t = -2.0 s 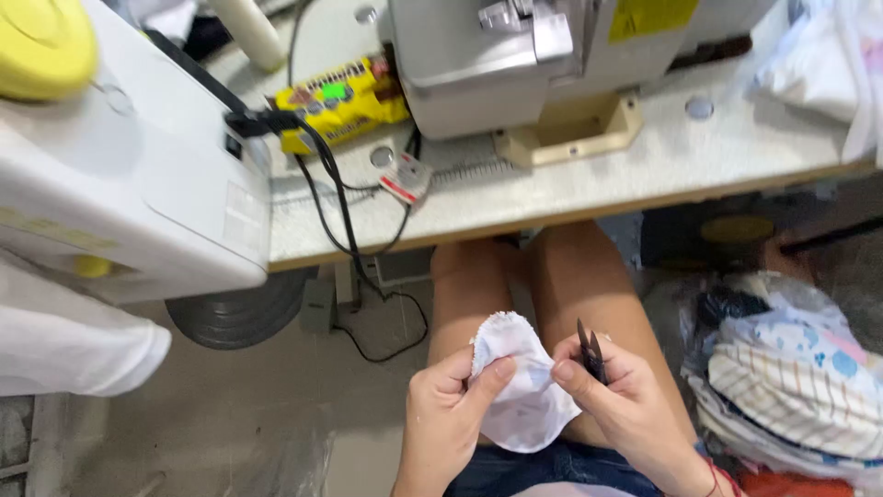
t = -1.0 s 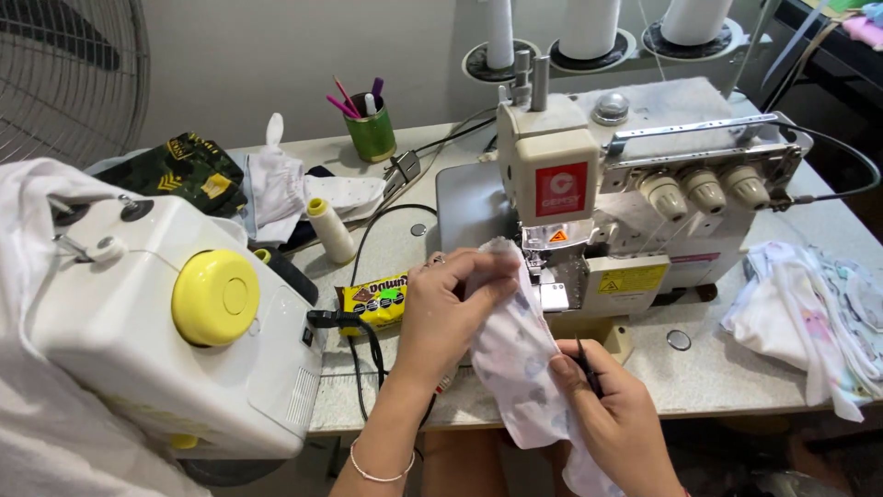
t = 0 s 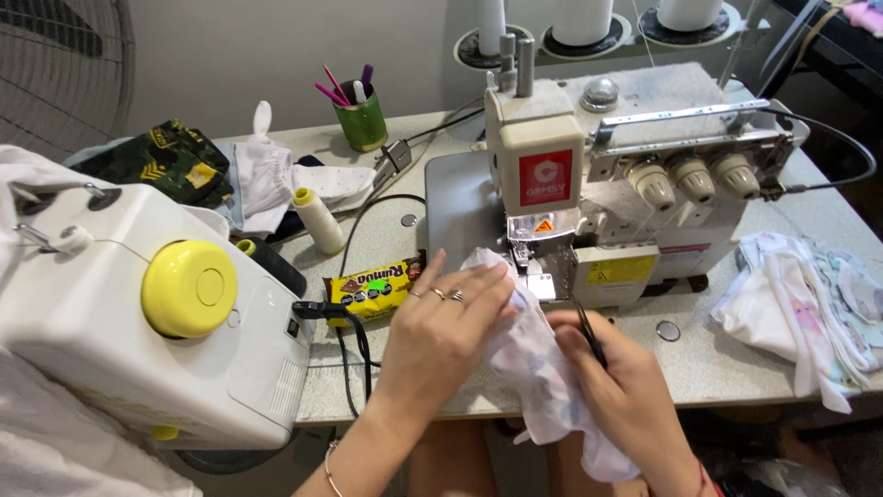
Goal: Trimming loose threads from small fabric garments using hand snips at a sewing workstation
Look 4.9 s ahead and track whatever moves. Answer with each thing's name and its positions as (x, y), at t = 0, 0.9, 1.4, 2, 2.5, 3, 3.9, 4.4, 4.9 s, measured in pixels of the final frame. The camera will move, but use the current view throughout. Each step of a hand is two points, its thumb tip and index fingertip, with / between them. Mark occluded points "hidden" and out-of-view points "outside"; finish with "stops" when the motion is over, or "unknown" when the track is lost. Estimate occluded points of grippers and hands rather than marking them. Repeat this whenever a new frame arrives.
white heart-print fabric piece: (541, 370) (520, 366) (544, 356) (538, 359) (511, 361) (528, 375) (532, 373) (530, 363) (503, 340)
blue-handled thread snips: (590, 335) (580, 322) (605, 300) (596, 303) (583, 359) (586, 389) (596, 366) (598, 345) (581, 339)
left hand: (519, 308)/(513, 285) (497, 304)/(495, 284) (515, 306)/(514, 280) (508, 293)/(508, 274) (459, 288)/(488, 262) (514, 301)/(499, 244) (518, 280)/(495, 227) (514, 263)/(495, 213) (480, 225)/(483, 206)
right hand: (565, 334)/(542, 327) (544, 317)/(535, 322) (560, 300)/(562, 318) (548, 298)/(551, 315) (543, 362)/(540, 366) (556, 391)/(544, 386) (567, 367)/(560, 364) (569, 347)/(557, 344) (551, 342)/(540, 333)

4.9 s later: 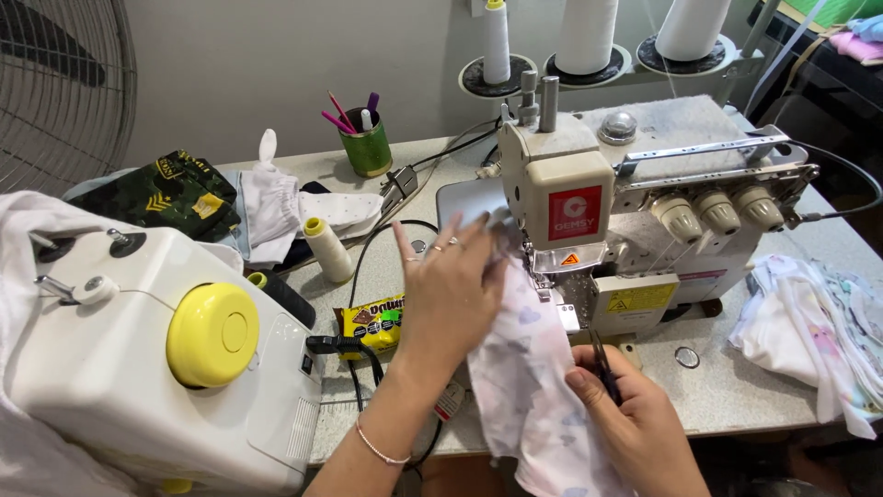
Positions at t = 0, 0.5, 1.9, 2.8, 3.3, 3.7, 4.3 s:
white heart-print fabric piece: (527, 373) (543, 393) (543, 314) (521, 292) (491, 262) (459, 257) (451, 313)
blue-handled thread snips: (604, 370) (590, 408) (608, 394) (568, 401) (483, 375) (590, 389) (518, 307)
left hand: (502, 257)/(504, 237) (551, 322)/(519, 267) (563, 341)/(524, 273) (527, 292)/(507, 231) (495, 235)/(493, 218) (446, 254)/(439, 228) (448, 318)/(411, 278)
right hand: (574, 373)/(560, 364) (564, 408)/(562, 415) (583, 388)/(569, 388) (544, 393)/(529, 386) (472, 392)/(475, 383) (584, 413)/(581, 355) (513, 323)/(535, 319)

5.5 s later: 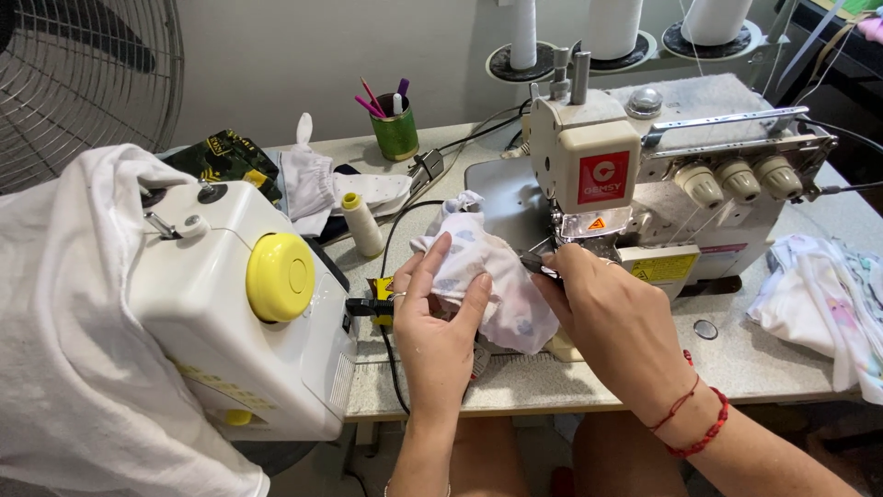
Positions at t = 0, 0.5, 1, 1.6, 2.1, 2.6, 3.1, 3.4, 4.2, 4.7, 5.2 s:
white heart-print fabric piece: (488, 276) (478, 280) (494, 316) (620, 474) outside outside outside outside outside outside outside
blue-handled thread snips: (545, 269) (576, 276) (589, 313) (732, 463) outside outside outside outside outside outside outside
left hand: (482, 279)/(447, 239) (485, 295)/(448, 252) (515, 352)/(467, 312) outside/(588, 433) outside outside outside outside outside outside outside
right hand: (540, 280)/(561, 273) (559, 290)/(574, 257) (582, 327)/(595, 301) outside/(716, 487) outside outside outside outside outside outside outside

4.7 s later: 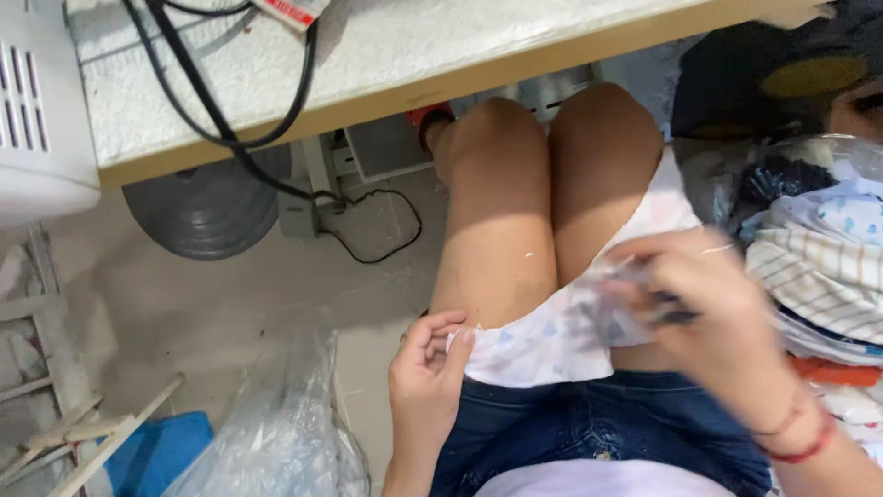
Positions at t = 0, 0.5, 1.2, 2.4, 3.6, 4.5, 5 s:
white heart-print fabric piece: (579, 324) (588, 285) (563, 296) (567, 282) (576, 281) (538, 320) (567, 313)
blue-handled thread snips: (660, 306) (540, 309) (510, 329) (470, 307) (470, 304) (564, 220) outside
left hand: (466, 332)/(464, 319) (430, 339)/(432, 346) (431, 311)/(433, 314) (415, 308)/(422, 317) (421, 320)/(438, 335) (348, 324)/(323, 308) (437, 312)/(431, 312)
right hand: (608, 293)/(643, 313) (511, 311)/(546, 316) (505, 335)/(510, 352) (461, 321)/(491, 328) (461, 322)/(482, 314) (571, 252)/(562, 219) outside

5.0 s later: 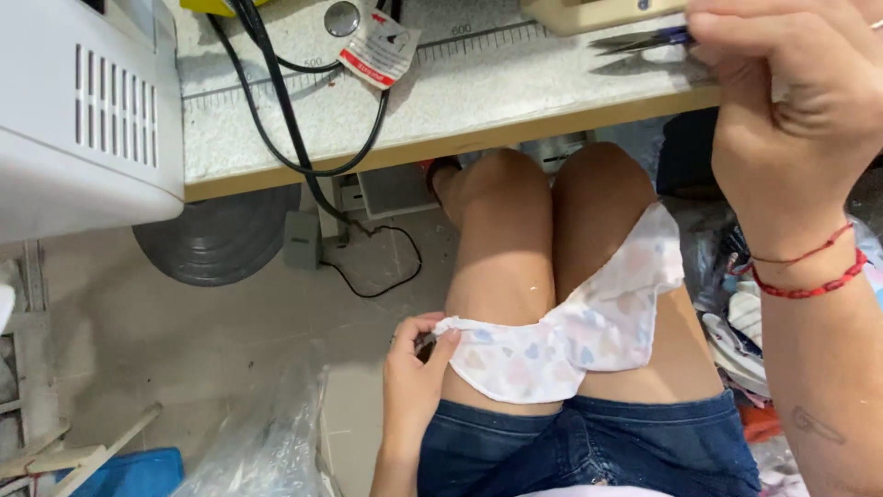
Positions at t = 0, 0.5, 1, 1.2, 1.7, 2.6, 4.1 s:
white heart-print fabric piece: (577, 334) (569, 332) (572, 287) (623, 249) (593, 287) (567, 284) (679, 336)
blue-handled thread snips: (662, 39) (646, 48) stops
left hand: (451, 332)/(445, 332) (434, 335)/(435, 335) (405, 328)/(404, 335) (375, 290)/(350, 294) (433, 395)/(456, 412) (460, 345)/(460, 353) (655, 275)/(652, 270)
right hand: (725, 5)/(697, 34) (618, 269)/(613, 213) (714, 272)/(736, 269) (873, 229)/(882, 215) (712, 394)/(715, 384) (596, 261)/(631, 216) (741, 393)/(749, 410)

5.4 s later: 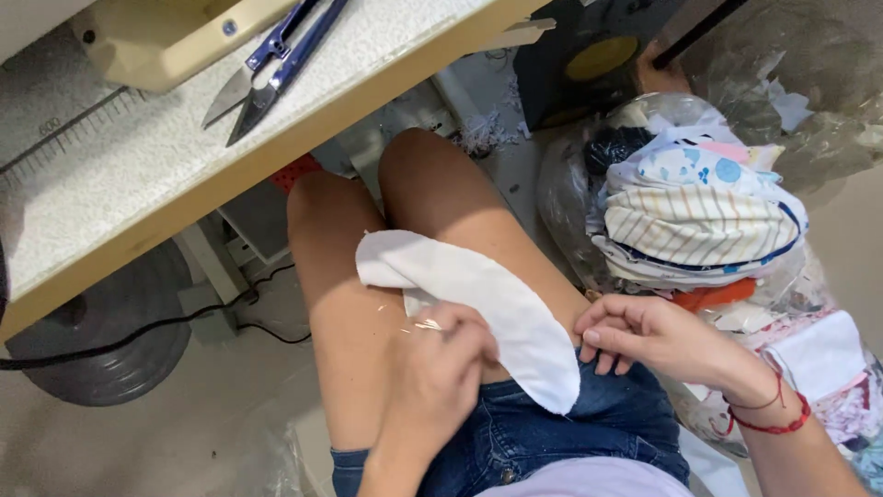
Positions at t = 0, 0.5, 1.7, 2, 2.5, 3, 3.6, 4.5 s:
white heart-print fabric piece: (476, 297) (499, 320) (463, 339) (475, 340) (464, 354) (434, 346) (401, 361) (403, 357)
left hand: (468, 350)/(488, 356) (538, 320)/(540, 303) (415, 425)/(442, 410) (459, 394)/(464, 408) (373, 400)/(362, 337) (318, 361)/(269, 296) (525, 334)/(514, 317) (522, 325)/(479, 333)
right hand: (586, 331)/(574, 339) (575, 356)/(578, 343) (566, 286)/(557, 292) (570, 265)/(584, 236) (591, 280)/(599, 262) (570, 267)/(557, 232) (551, 311)/(544, 288) (539, 333)/(534, 331)

